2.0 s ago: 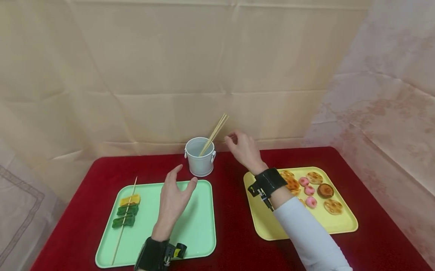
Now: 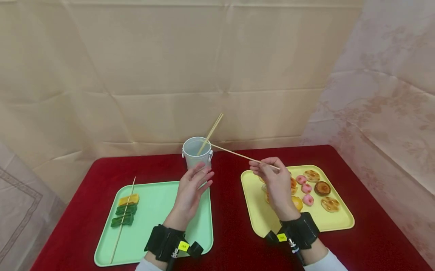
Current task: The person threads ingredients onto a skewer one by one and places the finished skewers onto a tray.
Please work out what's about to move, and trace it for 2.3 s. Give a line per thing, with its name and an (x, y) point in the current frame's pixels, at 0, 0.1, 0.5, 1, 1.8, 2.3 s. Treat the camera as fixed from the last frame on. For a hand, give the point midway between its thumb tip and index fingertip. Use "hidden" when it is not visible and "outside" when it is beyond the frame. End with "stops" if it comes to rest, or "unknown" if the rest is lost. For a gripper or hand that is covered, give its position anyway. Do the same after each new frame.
bamboo skewer: (245, 157) (234, 160) (214, 171) (210, 173) (204, 178) (202, 187)
left hand: (207, 167) (209, 167) (212, 168) (212, 172) (207, 178) (206, 185)
right hand: (260, 162) (254, 168) (235, 182) (229, 184) (263, 167) (267, 174)

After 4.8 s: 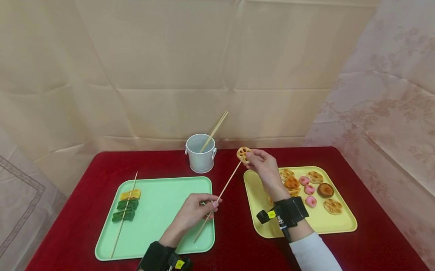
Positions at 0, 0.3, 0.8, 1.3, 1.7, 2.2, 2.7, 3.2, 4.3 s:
bamboo skewer: (219, 199) (219, 199) (220, 198) (221, 198) (221, 196) (223, 194) (223, 188) (222, 186) (222, 184)
lotus root slice: (244, 154) (244, 154) (241, 158) (240, 160) (236, 163) (239, 160) (229, 169) (225, 177) (222, 181)
left hand: (220, 203) (220, 202) (221, 203) (221, 201) (223, 198) (223, 203) (224, 194) stops
right hand: (248, 152) (248, 152) (244, 154) (243, 157) (240, 159) (243, 158) (233, 166) (229, 174) (230, 174)

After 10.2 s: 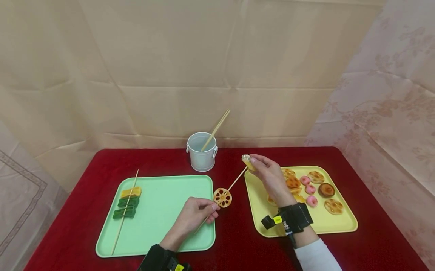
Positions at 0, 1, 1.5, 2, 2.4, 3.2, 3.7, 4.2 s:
bamboo skewer: (222, 199) (224, 192) (224, 190) (222, 190) (221, 192) (221, 190) stops
lotus root slice: (222, 198) (225, 191) (225, 189) (223, 189) (221, 191) (221, 189) stops
gray and yellow fish piece: (248, 163) (239, 162) (231, 171) (227, 176) stops
right hand: (251, 158) (242, 159) (235, 167) (228, 172) (228, 175) (231, 170) (252, 172) (275, 184)

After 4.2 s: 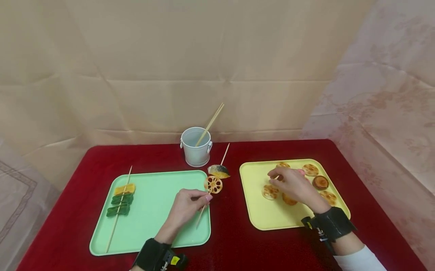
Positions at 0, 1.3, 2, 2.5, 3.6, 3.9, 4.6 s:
bamboo skewer: (213, 186) (213, 185) (212, 186) (212, 186) (216, 189) (220, 192) (221, 193)
lotus root slice: (213, 184) (213, 185) (213, 185) (213, 184) (216, 189) (219, 193) (220, 194)
gray and yellow fish piece: (219, 172) (219, 171) (218, 171) (219, 171) (224, 176) (228, 181) (229, 182)
lotus root slice: (271, 192) (268, 186) (257, 167) (249, 156) (249, 152) (252, 149) (248, 151)
left hand: (212, 197) (212, 197) (212, 197) (212, 197) (214, 200) (216, 205) (217, 207)
right hand: (270, 179) (267, 187) (251, 166) (245, 152) (253, 149) stops

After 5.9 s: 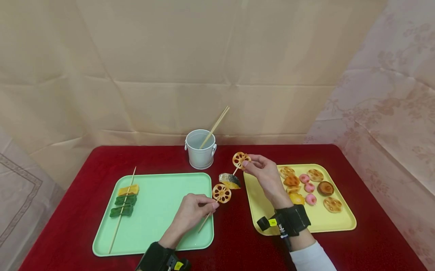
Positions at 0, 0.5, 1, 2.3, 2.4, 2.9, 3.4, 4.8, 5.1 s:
bamboo skewer: (222, 194) (221, 193) (220, 192) (157, 203) (152, 206) (140, 211) stops
lotus root slice: (222, 193) (221, 193) (220, 192) (157, 202) (152, 204) (141, 209) stops
gray and yellow fish piece: (230, 181) (228, 180) (227, 179) (163, 187) (158, 189) (147, 194) stops
lotus root slice: (241, 160) (240, 161) (234, 166) (166, 171) (161, 173) (150, 181) stops
right hand: (245, 159) (244, 162) (237, 166) (244, 159) (243, 159) (243, 161) (242, 161) (238, 164) (237, 166)

